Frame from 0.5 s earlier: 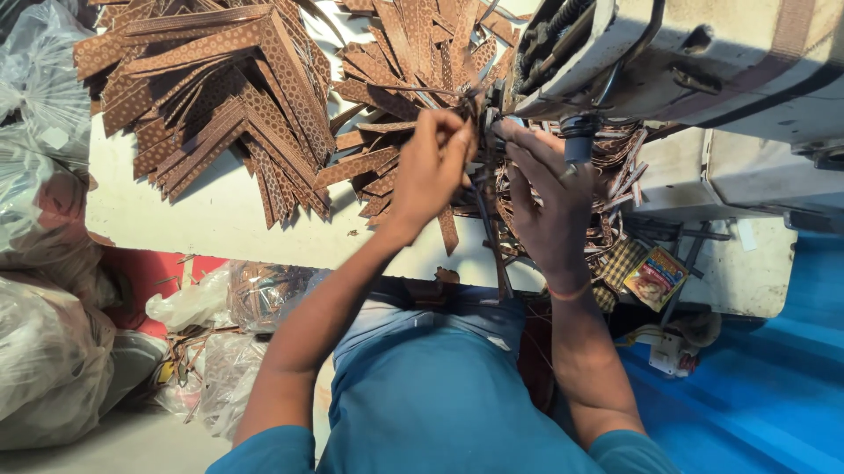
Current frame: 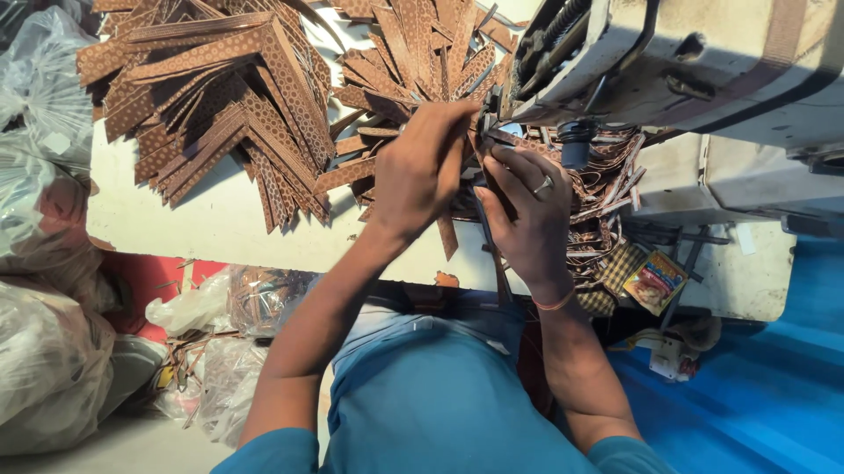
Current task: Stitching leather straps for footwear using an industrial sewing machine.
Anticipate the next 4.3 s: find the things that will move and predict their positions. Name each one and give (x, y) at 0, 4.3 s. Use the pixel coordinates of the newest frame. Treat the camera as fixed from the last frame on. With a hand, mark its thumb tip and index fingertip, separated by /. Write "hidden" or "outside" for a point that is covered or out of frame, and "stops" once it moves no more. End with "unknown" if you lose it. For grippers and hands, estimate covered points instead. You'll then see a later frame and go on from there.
V-shaped patterned brown leather strap: (448, 105) (431, 97)
left hand: (464, 123)/(465, 105) (426, 170)/(429, 124)
right hand: (481, 186)/(489, 157) (838, 268)/(831, 260)

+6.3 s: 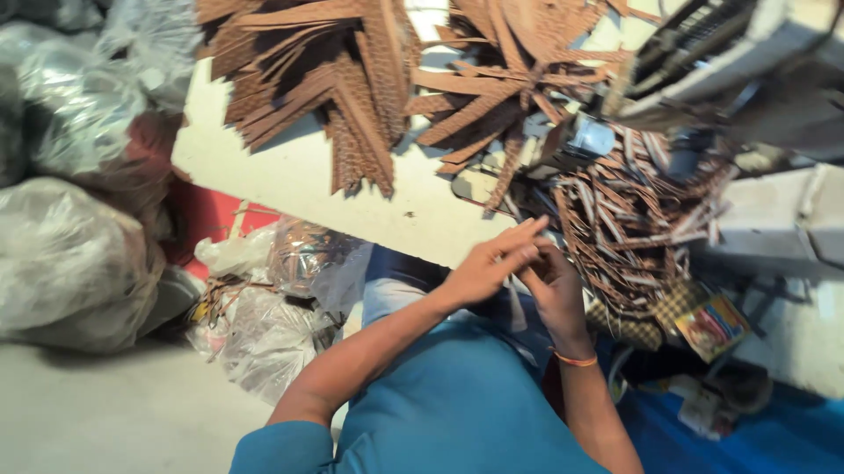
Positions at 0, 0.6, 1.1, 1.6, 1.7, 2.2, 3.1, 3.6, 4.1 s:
V-shaped patterned brown leather strap: (359, 11) (359, 11) (359, 24) (552, 262) (551, 262) (555, 262) (550, 284) stops
thin brown leather strip: (527, 257) (523, 256) (530, 245) (519, 243) (522, 252) (519, 246) (547, 242) (545, 248) (543, 249)
left hand: (527, 250)/(542, 237) (358, 4)/outside (344, 37)/(334, 9) (509, 229)/(520, 212) (517, 235)/(523, 217) (519, 226)/(522, 214) (531, 271)/(537, 255) (527, 278)/(531, 260) (523, 277)/(528, 259)
right hand: (514, 271)/(516, 252) (523, 251)/(515, 244) (534, 248)/(526, 242) (522, 251)/(519, 238) (523, 250)/(521, 234) (521, 259)/(520, 245) (548, 253)/(546, 243) (549, 253)/(562, 239) (546, 255)/(561, 234)

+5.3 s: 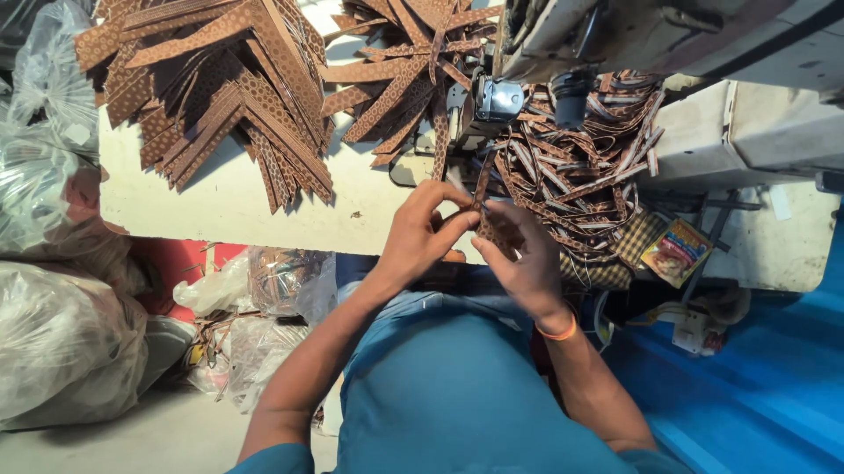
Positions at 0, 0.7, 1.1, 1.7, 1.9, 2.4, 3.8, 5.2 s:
V-shaped patterned brown leather strap: (494, 233) (496, 133) (495, 133) (474, 115) (470, 117) (467, 143) (469, 122) (444, 76)
thin brown leather strip: (483, 182) (491, 51) (490, 48) (495, 44) (498, 47) (493, 50) (494, 43) hidden
left hand: (473, 218)/(465, 202) (466, 107)/(459, 93) (468, 103)/(458, 96) (459, 101)/(461, 92) (457, 101)/(462, 91) (457, 107)/(461, 97) (470, 100)/(457, 69) (451, 118)/(463, 102)
right hand: (477, 239)/(491, 202) (470, 133)/(486, 96) (474, 134)/(486, 92) (466, 129)/(472, 106) (480, 108)/(484, 97) (464, 131)/(463, 119) (490, 110)/(484, 88) (506, 109)/(487, 80)

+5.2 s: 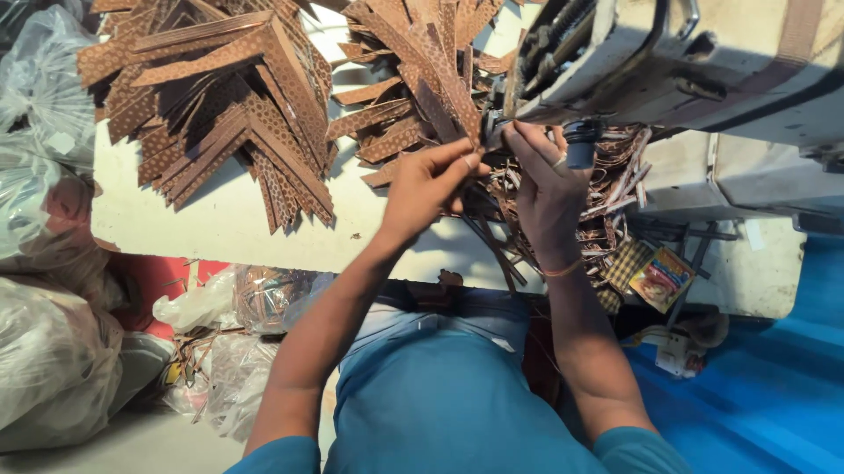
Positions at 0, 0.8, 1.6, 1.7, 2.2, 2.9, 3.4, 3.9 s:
V-shaped patterned brown leather strap: (462, 116) (463, 99) (468, 95) (472, 93) (446, 130) stops
V-shaped patterned brown leather strap: (261, 41) (261, 41) (261, 41) (261, 41) (261, 41) (261, 41) (261, 41) (256, 64)
thin brown leather strip: hidden hidden hidden hidden hidden (627, 166) (558, 200) (507, 229)
left hand: (470, 157)/(479, 142) (487, 152)/(480, 124) (480, 117)/(484, 131) (482, 113)/(484, 128) (451, 127)/(429, 94) (404, 224)/(401, 211) (266, 58)/(245, 39) (254, 72)/(246, 50)

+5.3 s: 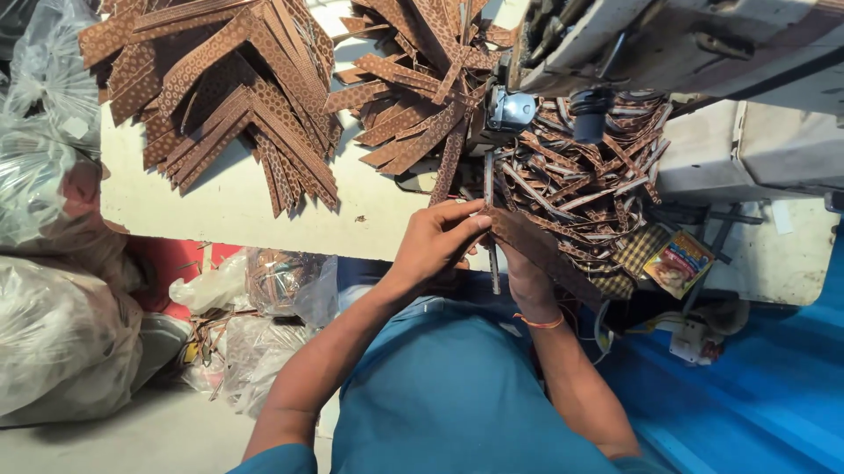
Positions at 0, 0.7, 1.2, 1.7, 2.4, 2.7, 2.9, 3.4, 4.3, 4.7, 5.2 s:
V-shaped patterned brown leather strap: (525, 241) (518, 245) (513, 254) (511, 263) (511, 262) (510, 261) (507, 248) (512, 183) (503, 141) (491, 136) (488, 156)
thin brown leather strip: (491, 224) (498, 207) (497, 215) (500, 224) (503, 218) (502, 217) (498, 195) (503, 126) (503, 66) (508, 61) (509, 60)
left hand: (484, 219)/(490, 205) (487, 231)/(496, 224) (490, 248)/(492, 232) (486, 248)/(481, 241) (493, 255)/(482, 247) (492, 251)/(481, 246) (489, 232)/(478, 226) (491, 156)/(474, 137) (477, 115)/(468, 105) stops
right hand: (493, 232)/(490, 216) (503, 237)/(502, 227) (505, 221)/(504, 215) (507, 217)/(521, 206) (508, 213)/(525, 207) (508, 211)/(525, 205) (511, 213)/(521, 191) (489, 191)/(509, 149) (484, 144)/(494, 103) (482, 145)/(481, 125) (477, 150)/(478, 144)

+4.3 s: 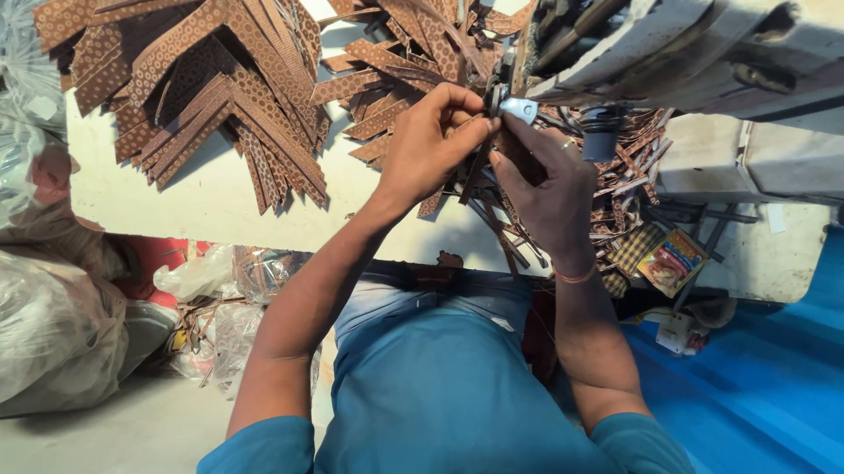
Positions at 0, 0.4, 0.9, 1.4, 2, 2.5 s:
V-shaped patterned brown leather strap: (514, 151) (502, 148) (498, 169) (493, 142) (471, 102) (467, 96)
thin brown leather strip: (520, 72) (527, 69) (528, 68) (532, 56) hidden hidden
left hand: (487, 123)/(477, 110) (485, 126)/(480, 105) (492, 128)/(478, 104) (495, 120)/(491, 74) (508, 177)/(506, 155) (476, 101)/(478, 88)
right hand: (495, 157)/(509, 114) (496, 160)/(498, 142) (490, 167)/(492, 161) (522, 141)/(516, 113) (538, 167)/(538, 146) (513, 162)/(508, 141)

